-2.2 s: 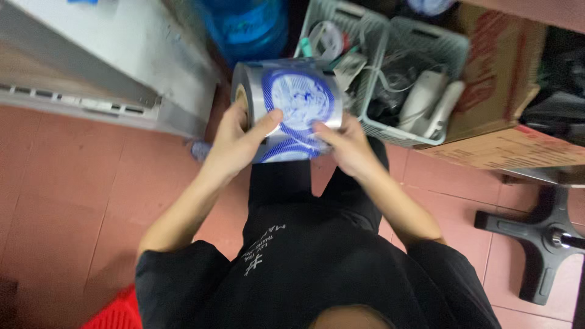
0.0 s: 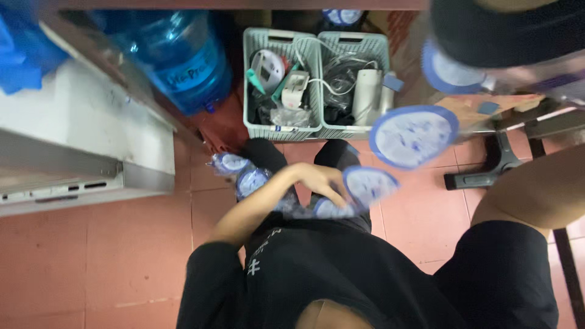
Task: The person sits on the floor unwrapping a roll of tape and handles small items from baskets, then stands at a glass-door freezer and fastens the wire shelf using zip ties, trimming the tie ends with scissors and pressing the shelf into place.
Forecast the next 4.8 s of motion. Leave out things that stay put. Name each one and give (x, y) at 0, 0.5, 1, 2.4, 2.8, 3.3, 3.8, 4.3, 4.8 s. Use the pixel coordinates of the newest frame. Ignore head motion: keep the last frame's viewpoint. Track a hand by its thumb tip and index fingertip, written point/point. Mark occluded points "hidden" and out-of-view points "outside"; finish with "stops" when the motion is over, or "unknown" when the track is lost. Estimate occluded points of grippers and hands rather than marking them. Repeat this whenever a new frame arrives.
roll of blue-printed sealing film: (507, 41) (463, 83) (362, 84) (367, 94) (323, 122) (327, 146) (372, 122) (386, 86) (343, 133)
left hand: (341, 206)/(348, 199) (296, 74)/(314, 102) (295, 74)/(317, 63) (320, 197)/(314, 129) (274, 115)/(293, 107) (268, 170)/(269, 130) (295, 179)/(300, 150) (316, 241)/(329, 228) (281, 110)/(317, 93)
right hand: outside (522, 160)/(582, 47) (387, 164)/(395, 79) (437, 107)/(410, 76) (384, 147)/(371, 138) (390, 113)/(351, 117) (483, 126)/(443, 92) (412, 111)/(431, 83) (347, 133)/(348, 135)

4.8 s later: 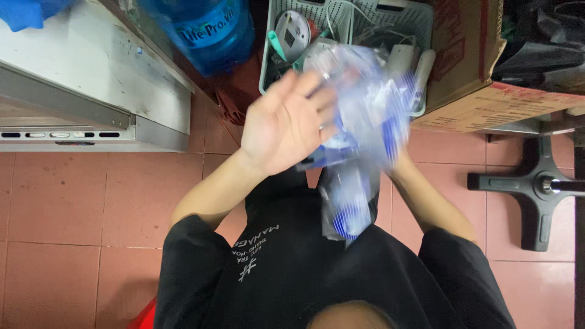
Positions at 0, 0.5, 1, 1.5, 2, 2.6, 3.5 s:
roll of blue-printed sealing film: (361, 114) (320, 166) (371, 117) (355, 162) (358, 187) (365, 178) (369, 176)
left hand: (292, 80)/(335, 66) (317, 128)/(325, 105) (307, 144)/(332, 147) (339, 195)/(333, 188) (360, 202)/(369, 164) (372, 170)/(372, 150) (380, 171)/(376, 151)
right hand: (367, 115)/(368, 117) (349, 165)/(344, 160) (401, 128)/(399, 122) (377, 158)/(370, 163) (373, 201)/(370, 186) (363, 226)/(385, 176) (364, 198)/(383, 183)

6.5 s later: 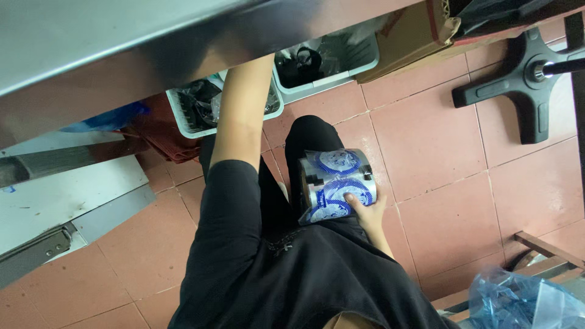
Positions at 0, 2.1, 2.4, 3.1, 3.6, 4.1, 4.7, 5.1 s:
roll of blue-printed sealing film: (338, 183) (343, 181) (345, 182) (347, 180) (344, 184) (346, 181) (348, 179) (351, 176)
clear plastic bag with black cable: (295, 42) (295, 42) (295, 42) (295, 42) (295, 42) (304, 48) (343, 62) (338, 56)
right hand: (349, 196)/(363, 182) (355, 191)/(375, 178) (358, 192)/(374, 179) (360, 191)/(378, 180) (357, 196)/(377, 184) (360, 192)/(379, 180) (363, 187)/(382, 180) (368, 184)/(385, 178)

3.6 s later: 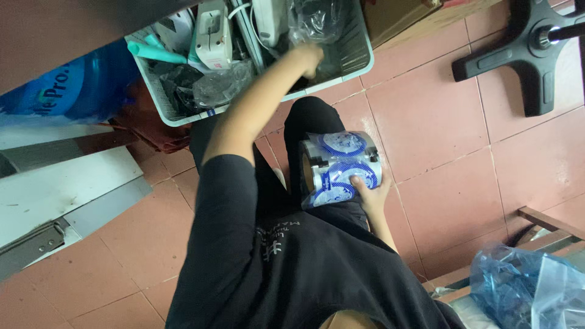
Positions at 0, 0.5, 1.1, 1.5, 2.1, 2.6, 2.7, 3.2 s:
roll of blue-printed sealing film: (341, 167) (344, 163) (344, 161) (346, 158) (348, 152) (339, 135) (340, 132) (345, 102)
clear plastic bag with black cable: (315, 18) (292, 25) (335, 38) (329, 32) (316, 26) (306, 42) stops
left hand: (311, 74)/(318, 63) (273, 11)/(275, 14) (304, 52)/(301, 20) unknown
right hand: (355, 179)/(375, 166) (358, 174)/(377, 161) (361, 169)/(380, 161) (366, 165)/(384, 158) (370, 156)/(387, 148) (379, 128)/(374, 133) (383, 118)/(375, 127) (431, 65)/(419, 55)

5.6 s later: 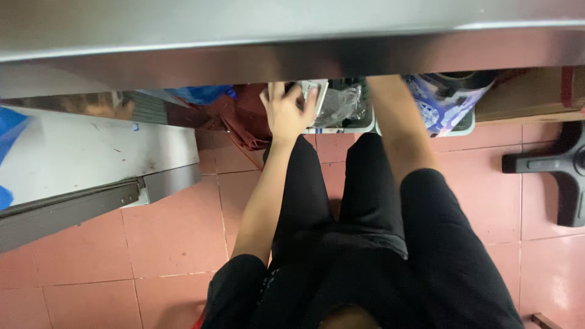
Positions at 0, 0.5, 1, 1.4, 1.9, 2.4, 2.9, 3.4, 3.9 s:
white rectangular device: (311, 96) (305, 91) (311, 97) (312, 102) (312, 106) (307, 85) (303, 86) (237, 104) (254, 116)
left hand: (314, 90)/(303, 89) (303, 85)/(297, 94) (305, 88)/(298, 101) (306, 93)/(296, 83) (304, 96)/(299, 105) (301, 87)/(298, 95) (319, 108)/(302, 85) (242, 118)/(211, 103) (255, 122)/(226, 108)
right hand: (349, 11)/(354, 13) (356, 22)/(361, 23) (364, 9)/(369, 12) (350, 5)/(356, 9) (334, 10)/(339, 15) (412, 1)/(410, 7) (339, 27)/(338, 19) (339, 33)/(344, 18) (330, 61)/(335, 39)

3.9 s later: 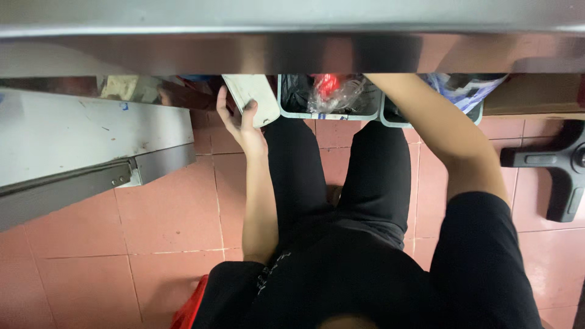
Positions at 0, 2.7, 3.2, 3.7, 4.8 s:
left hand: (253, 104)/(223, 87) (249, 136)/(241, 127) (292, 104)/(286, 98) (295, 102)/(293, 85) (312, 102)/(352, 74)

